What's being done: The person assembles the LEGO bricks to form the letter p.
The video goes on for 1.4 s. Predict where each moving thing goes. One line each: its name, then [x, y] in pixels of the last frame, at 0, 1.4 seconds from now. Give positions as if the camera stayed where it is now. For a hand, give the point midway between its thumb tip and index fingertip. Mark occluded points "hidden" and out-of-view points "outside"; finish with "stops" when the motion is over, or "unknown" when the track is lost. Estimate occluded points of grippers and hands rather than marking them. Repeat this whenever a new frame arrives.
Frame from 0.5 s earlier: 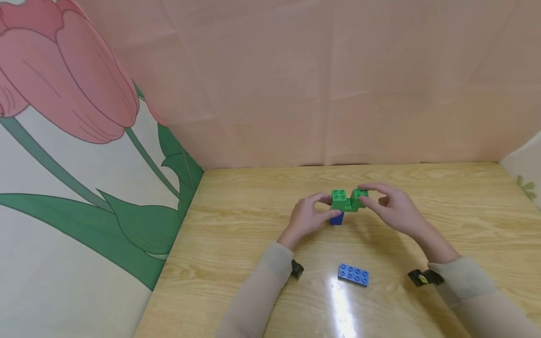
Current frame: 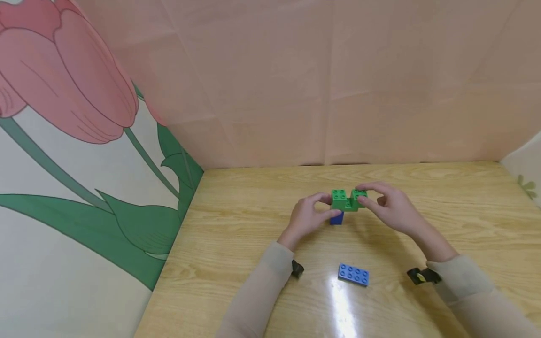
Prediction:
right hand: [368, 195] [378, 206]

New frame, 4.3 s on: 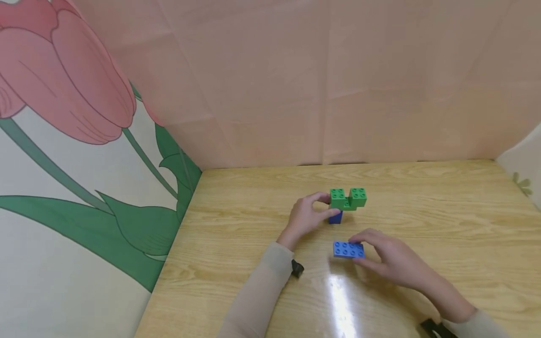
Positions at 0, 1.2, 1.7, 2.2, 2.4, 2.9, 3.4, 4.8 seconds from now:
long blue 2x4 brick: [348, 250] [348, 196] [348, 190] [346, 189] stops
right hand: [362, 252] [362, 199] [361, 192] [359, 190] [359, 189] [359, 190] [359, 190] [367, 195]

